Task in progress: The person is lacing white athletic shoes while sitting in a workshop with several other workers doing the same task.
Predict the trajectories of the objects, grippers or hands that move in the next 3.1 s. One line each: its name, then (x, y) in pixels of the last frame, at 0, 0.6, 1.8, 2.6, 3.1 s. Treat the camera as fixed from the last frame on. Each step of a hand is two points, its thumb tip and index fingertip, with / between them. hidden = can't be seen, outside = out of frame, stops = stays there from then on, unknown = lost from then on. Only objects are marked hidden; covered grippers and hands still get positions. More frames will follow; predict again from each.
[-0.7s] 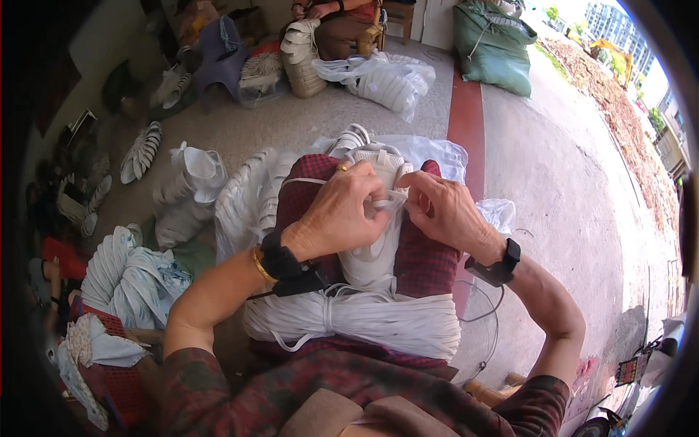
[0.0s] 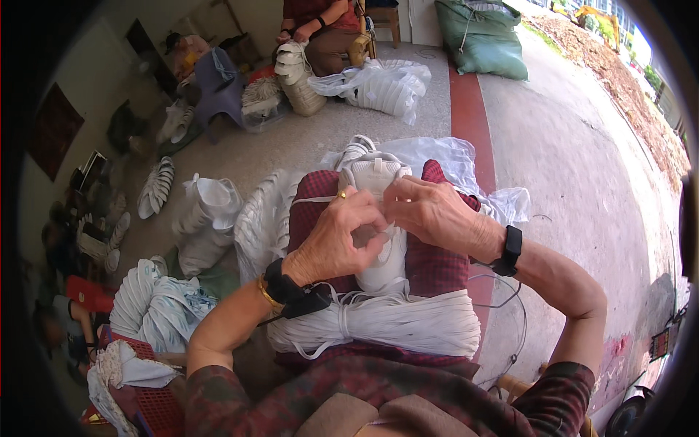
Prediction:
white flat shoelace: (382, 206) (370, 198) (361, 199) (382, 202) (380, 203)
left hand: (378, 238)/(374, 232) (346, 205)/(345, 183) (352, 203)/(343, 186) (368, 194)/(352, 187) (370, 194)/(353, 187)
right hand: (399, 224)/(395, 215) (406, 211)/(401, 193) (395, 195)/(386, 186) (409, 200)/(405, 188) (403, 194)/(405, 185)

